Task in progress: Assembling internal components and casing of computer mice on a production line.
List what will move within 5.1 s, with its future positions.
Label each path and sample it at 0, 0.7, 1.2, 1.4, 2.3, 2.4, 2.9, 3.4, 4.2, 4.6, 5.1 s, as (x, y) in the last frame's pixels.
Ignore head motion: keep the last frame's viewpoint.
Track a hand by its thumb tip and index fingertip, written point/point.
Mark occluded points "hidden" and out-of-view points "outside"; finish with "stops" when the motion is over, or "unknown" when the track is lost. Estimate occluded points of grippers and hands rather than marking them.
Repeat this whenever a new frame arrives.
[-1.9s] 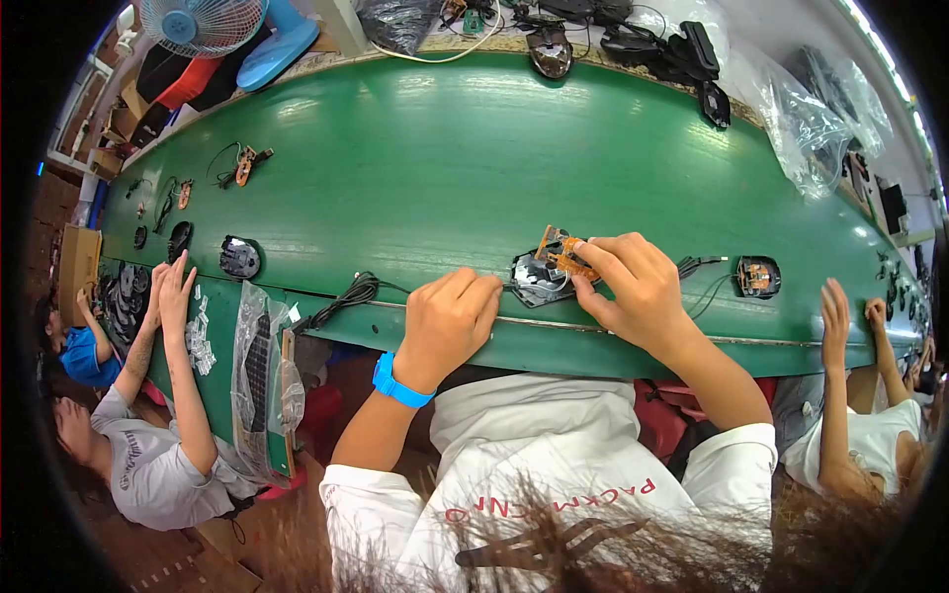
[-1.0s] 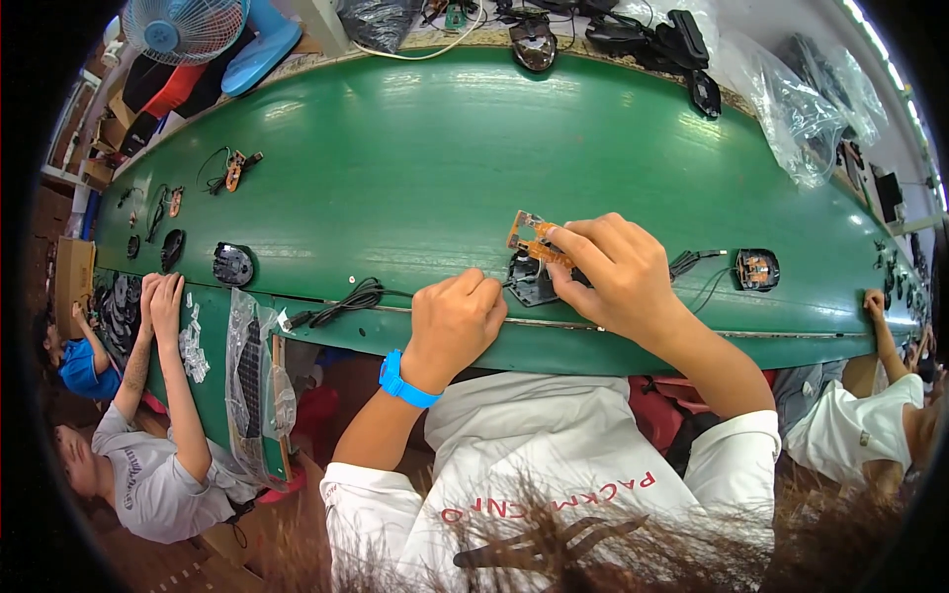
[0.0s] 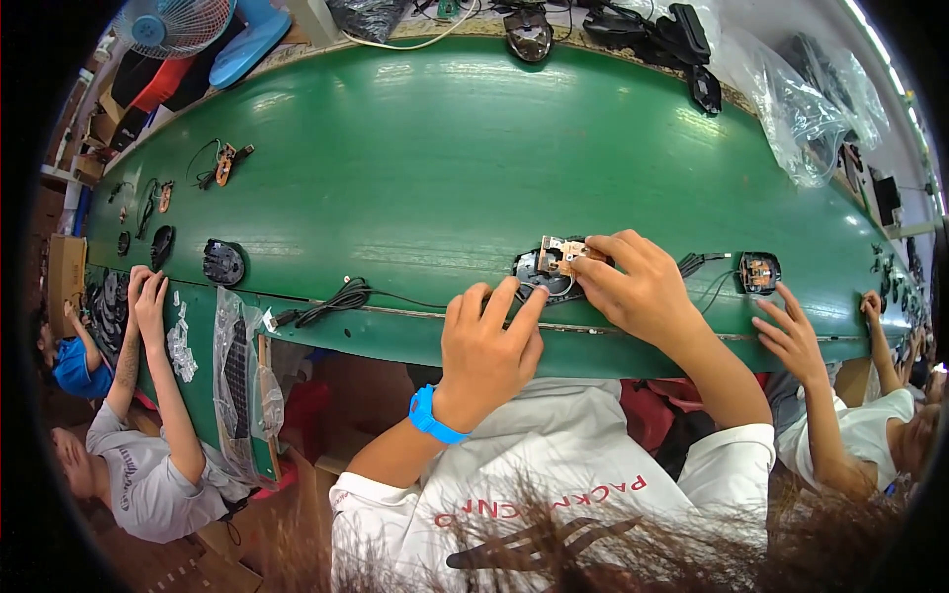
orange mouse circuit board with USB cable: (564, 256) (556, 276) (565, 278) (565, 279) (586, 278) (587, 279) (590, 279) (592, 280) (597, 282) stops
black mouse bottom shell: (546, 274) (558, 277) (567, 280) (568, 279) (585, 278) (585, 279) (586, 278) (590, 280) (594, 278) (595, 281) (600, 283)
left hand: (526, 328)/(540, 292) (529, 334)/(548, 301) (523, 343)/(539, 310) (523, 343)/(541, 310) (540, 324)/(569, 303) (537, 326)/(567, 306) (537, 330)/(563, 310) (538, 330)/(567, 310) (558, 326)/(572, 311) stops
right hand: (587, 280)/(579, 261) (590, 298)/(568, 283) (603, 301)/(575, 284) (608, 310)/(573, 285) (622, 313)/(603, 286) (623, 312)/(608, 288) (610, 318)/(598, 291) (613, 323)/(602, 297) (606, 325)/(595, 312) (617, 321)/(602, 309) (612, 320)/(598, 309)

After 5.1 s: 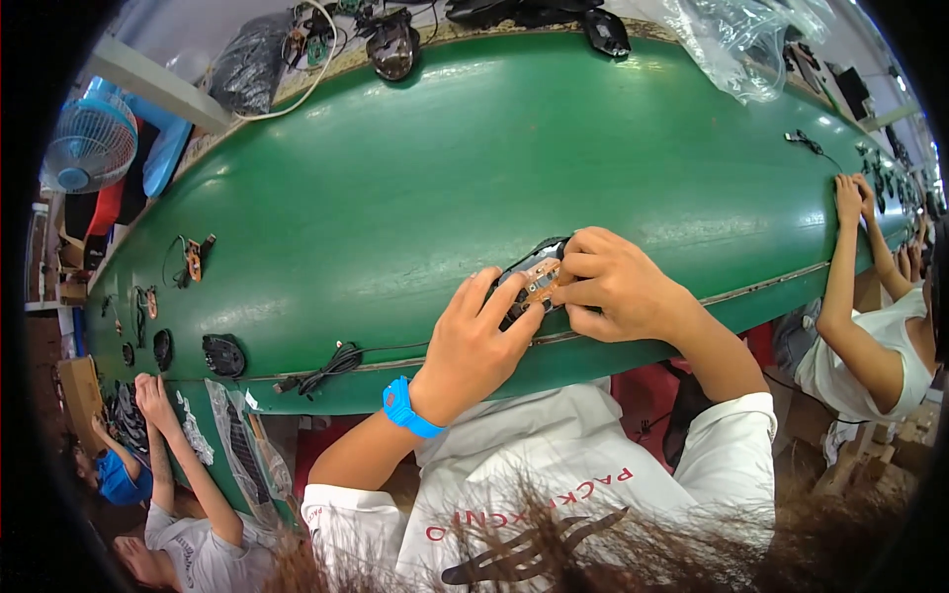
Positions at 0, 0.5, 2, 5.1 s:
orange mouse circuit board with USB cable: (541, 282) (636, 227) stops
black mouse bottom shell: (541, 276) (644, 225) stops
left hand: (524, 326)/(536, 306) (432, 359)/(440, 306) (324, 342)/(272, 326) (311, 338)/(281, 323)
right hand: (581, 303)/(560, 297) (580, 293)/(538, 218) (733, 98)/(741, 85) unknown

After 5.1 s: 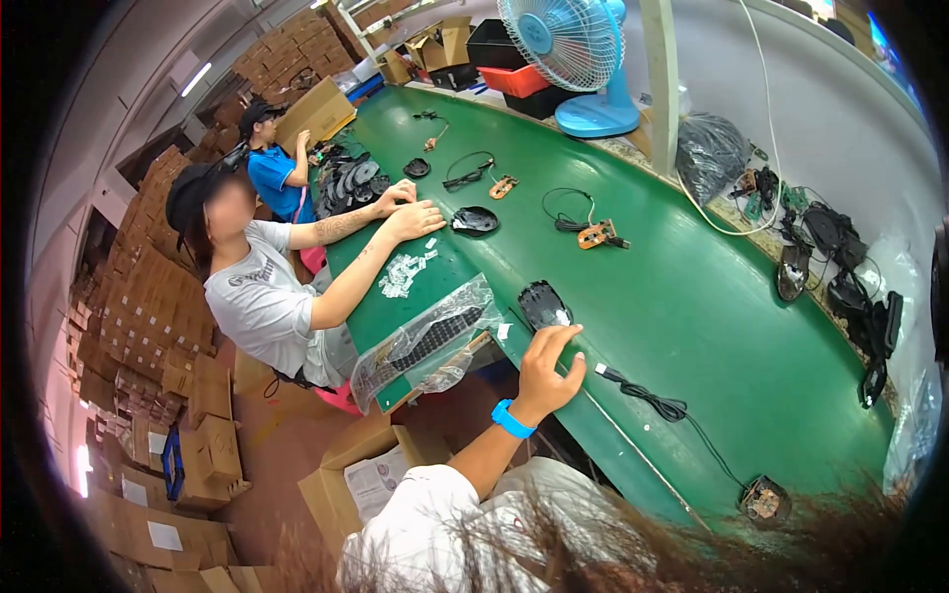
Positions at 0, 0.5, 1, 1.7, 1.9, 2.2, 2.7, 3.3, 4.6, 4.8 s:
black mouse bottom shell: (544, 308) (544, 308) (544, 308) (544, 308) (557, 326) (604, 312) (690, 305) (704, 338) (699, 343) (705, 346)
small clear plastic sensor lens: hidden hidden hidden hidden hidden hidden (828, 518) (828, 523) (704, 350) (711, 355)
left hand: (576, 355)/(578, 327) (576, 353)/(579, 345) (569, 345)/(572, 340) (550, 348)/(562, 291) (531, 338)/(549, 289) (575, 318)/(594, 274) (669, 304)/(681, 266) (667, 347)/(707, 305) (681, 365)/(715, 328) (680, 369)/(711, 339)

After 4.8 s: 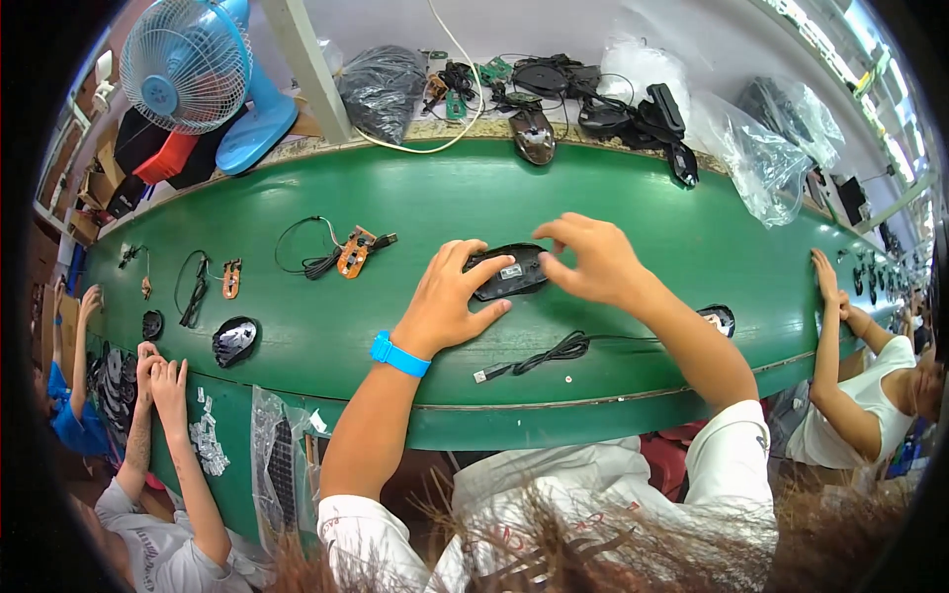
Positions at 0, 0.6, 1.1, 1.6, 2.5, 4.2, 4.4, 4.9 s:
black mouse bottom shell: (509, 271) (530, 272) stops
orange mouse circuit board with USB cable: (356, 252) (356, 252) (359, 249) (353, 214) (551, 250) (560, 254) (549, 270) (589, 254)
left hand: (502, 308)/(509, 260) (380, 242)/(365, 203) (365, 259)/(352, 238) (346, 216)/(358, 206) (460, 257)/(462, 229) (494, 277)/(492, 271) (498, 282)/(493, 277) (512, 290)/(518, 267)
right hand: (546, 256)/(542, 242) (618, 304)/(618, 301) (606, 303)/(604, 300) (585, 296)/(578, 282) (547, 220)/(511, 220) (561, 276)/(547, 227) (555, 291)/(539, 242) (587, 278)/(588, 230)

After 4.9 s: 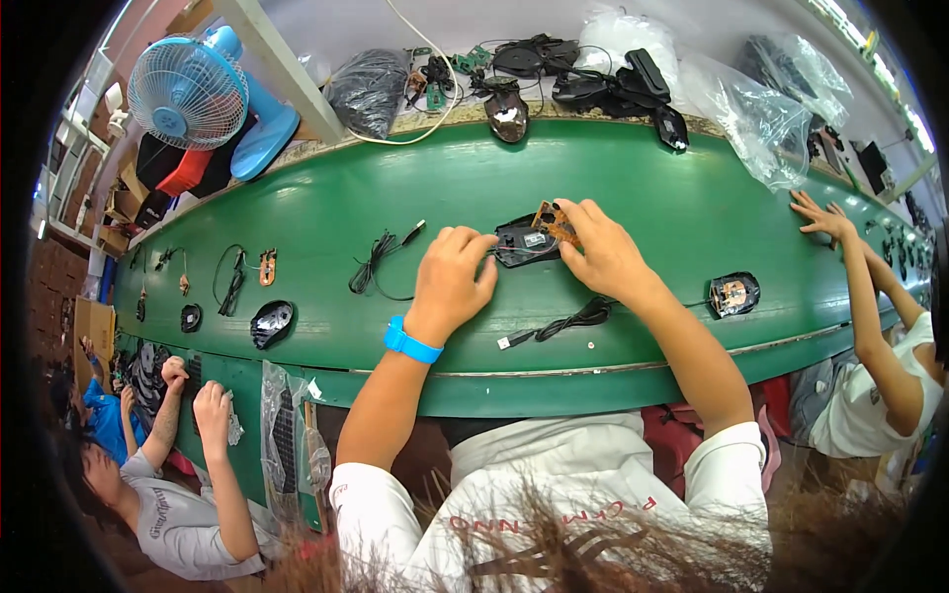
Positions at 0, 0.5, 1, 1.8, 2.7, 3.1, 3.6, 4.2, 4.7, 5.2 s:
black mouse bottom shell: (528, 242) (533, 242) (543, 246) (548, 247) (552, 251) (564, 255) (568, 252) (569, 252) (576, 250) (578, 250)
orange mouse circuit board with USB cable: (556, 224) (552, 226) (543, 231) (541, 244) (550, 248) (563, 256) (566, 258) (567, 258) (575, 254) (578, 253)
left hand: (490, 265)/(494, 242) (518, 278)/(526, 250) (515, 288)/(526, 259) (507, 289)/(530, 261) (511, 288)/(541, 256) (524, 285)/(553, 264) (524, 290)/(554, 269) (523, 297)/(553, 275) (526, 291)/(559, 270) (529, 290)/(563, 268)
right hand: (566, 249)/(563, 202) (569, 243)/(562, 209) (561, 248)/(554, 232) (563, 262)/(542, 252) (577, 281)/(553, 264) (600, 287)/(578, 267) (603, 300)/(583, 272) (602, 300)/(583, 265) (602, 300)/(587, 278) (608, 295)/(593, 276)

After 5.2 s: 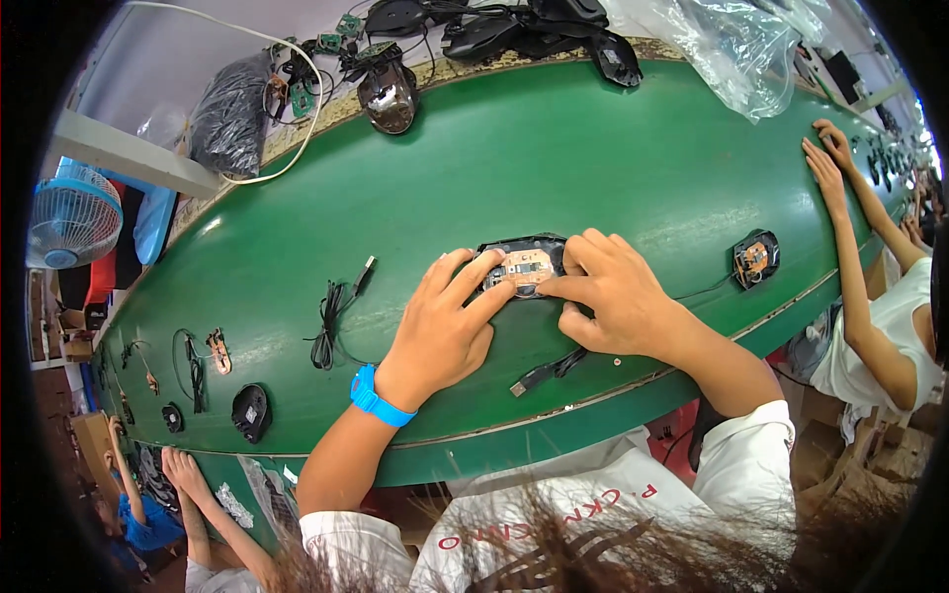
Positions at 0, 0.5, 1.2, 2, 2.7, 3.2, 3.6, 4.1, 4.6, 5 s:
black mouse bottom shell: (523, 267) (532, 268) (540, 269) (569, 267) stops
orange mouse circuit board with USB cable: (523, 268) (531, 269) (538, 270) (560, 269) stops
left hand: (475, 320)/(510, 287) (489, 315)/(518, 281) (498, 311)/(526, 283) (574, 404)/(589, 383) (580, 445)/(638, 384) (595, 435)/(647, 384) (588, 439)/(644, 388) (587, 443)/(647, 391) (315, 428)/(263, 413) (308, 416)/(274, 403)
right hand: (574, 306)/(550, 288) (572, 297)/(550, 278) (577, 297)/(557, 280) (601, 235)/(599, 225) (617, 177)/(623, 130) (729, 103)/(739, 83) (721, 102)/(733, 89) (710, 103)/(727, 93) (709, 100)/(726, 90) (712, 99)/(726, 85)

